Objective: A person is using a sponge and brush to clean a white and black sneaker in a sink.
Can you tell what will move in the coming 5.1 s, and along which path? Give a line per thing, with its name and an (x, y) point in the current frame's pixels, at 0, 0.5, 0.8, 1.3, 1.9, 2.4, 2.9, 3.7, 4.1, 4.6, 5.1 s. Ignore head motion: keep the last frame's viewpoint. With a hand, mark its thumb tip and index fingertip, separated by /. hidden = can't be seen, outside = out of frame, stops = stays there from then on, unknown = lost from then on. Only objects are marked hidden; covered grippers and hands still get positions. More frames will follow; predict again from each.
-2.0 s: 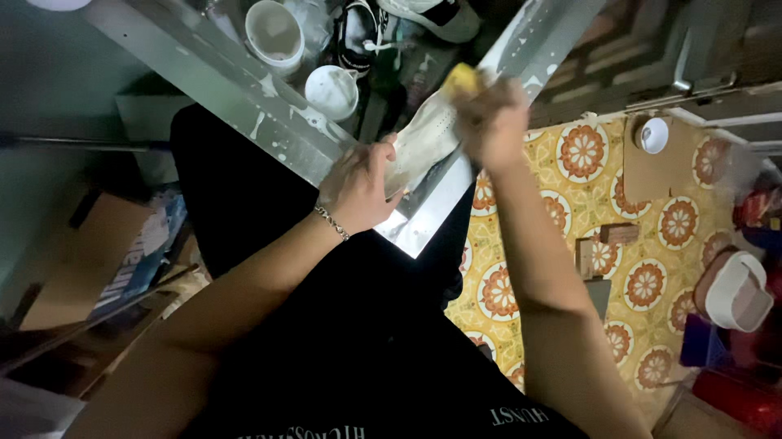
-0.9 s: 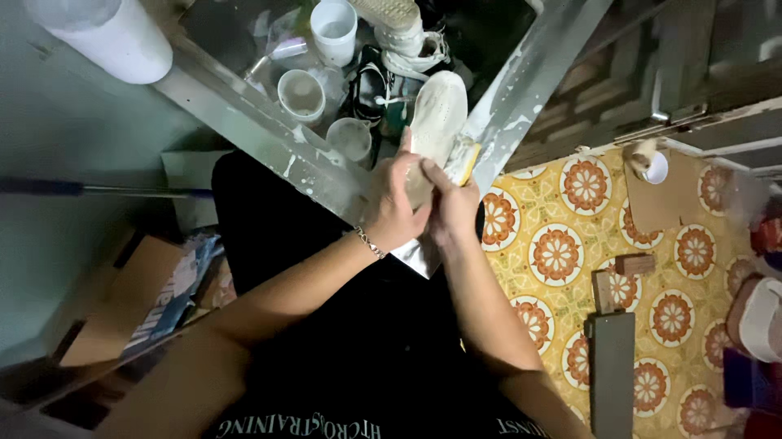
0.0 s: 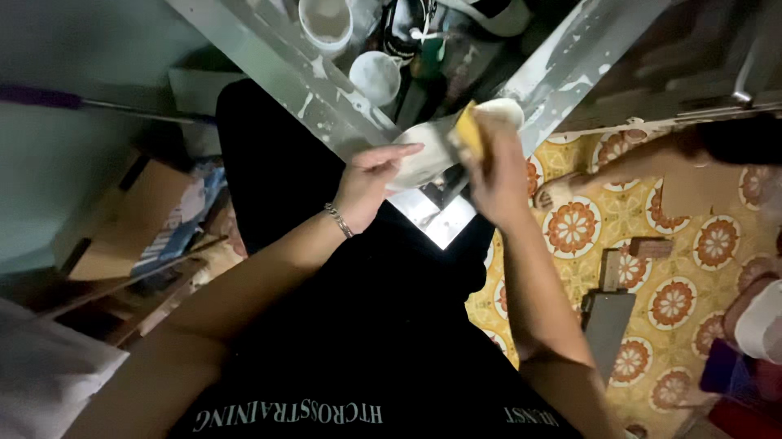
white shoe insole: (447, 143) (481, 114) stops
yellow scrub brush: (467, 132) (474, 128) (490, 117) (474, 137) (478, 131) (485, 123) (450, 152) (445, 154) (468, 136) (453, 148) (446, 150)
left hand: (403, 162)/(417, 145) (448, 170)/(446, 131) (442, 163)/(450, 118) (447, 170)/(447, 146) (432, 164)/(452, 123) (428, 178)/(474, 106) (413, 179)/(474, 105) (419, 172)/(470, 113) (417, 160)/(478, 106) (421, 142)/(477, 102) (432, 144)/(481, 105)
right hand: (469, 145)/(485, 109) (466, 144)/(468, 114) (477, 136)/(485, 117) (475, 147)/(471, 138) (483, 141)/(488, 102) (458, 164)/(468, 119) (447, 172)/(456, 148) (443, 175)/(460, 144) (447, 173)/(459, 148) (442, 176)/(456, 159) (439, 170)/(460, 144)

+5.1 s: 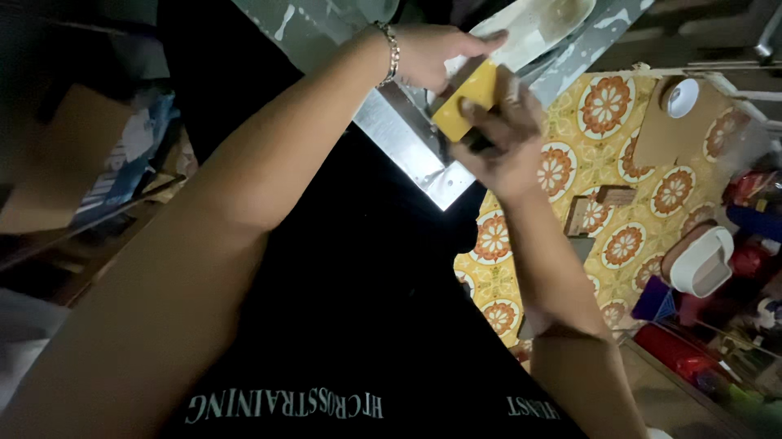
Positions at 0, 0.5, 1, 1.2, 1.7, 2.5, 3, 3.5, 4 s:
white shoe insole: (510, 51) (510, 52) (507, 49) (511, 48) (518, 38) (519, 38) (516, 36) (514, 36) (506, 40)
yellow scrub brush: (466, 99) (468, 100) (497, 79) (512, 73) (478, 96) (470, 97) (465, 97) (469, 97) (497, 75)
left hand: (445, 88)/(510, 41) (443, 94)/(505, 39) (440, 90)/(508, 37) (448, 89)/(510, 29) (436, 80)/(507, 29) (434, 77)/(504, 31) (436, 81)/(503, 30) (453, 99)/(506, 27) (448, 89)/(511, 26)
right hand: (453, 123)/(484, 93) (457, 126)/(481, 95) (469, 112)/(494, 88) (464, 121)/(488, 89) (450, 125)/(468, 102) (451, 126)/(463, 103) (453, 123)/(471, 94) (457, 115)/(481, 89) (464, 101)/(491, 84)

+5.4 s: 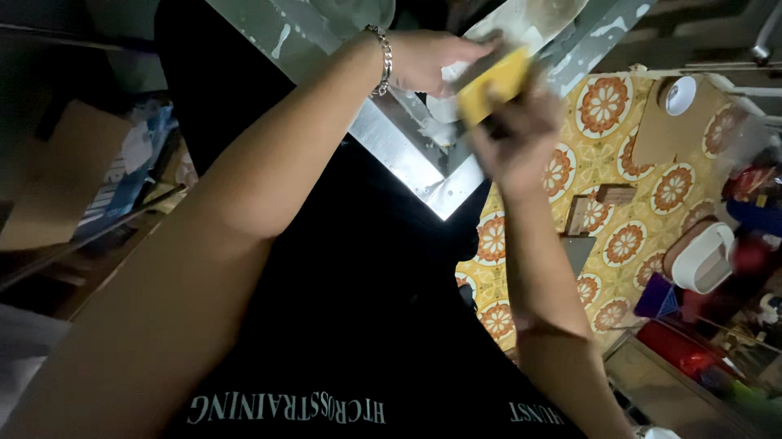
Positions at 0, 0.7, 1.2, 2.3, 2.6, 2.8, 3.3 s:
yellow scrub brush: (491, 83) (482, 94) (474, 95) (580, 0) (567, 1) outside outside
left hand: (445, 97)/(503, 41) (425, 88)/(489, 49) (436, 96)/(482, 50) (435, 92)/(497, 48) (432, 92)/(498, 50) (476, 81)/(499, 43) (490, 80)/(480, 54)
right hand: (468, 106)/(493, 86) (460, 145)/(477, 107) (469, 112)/(496, 102) (536, 27)/(566, 20) (531, 30)/(564, 7) (523, 29)/(557, 6) (496, 37)/(520, 2)

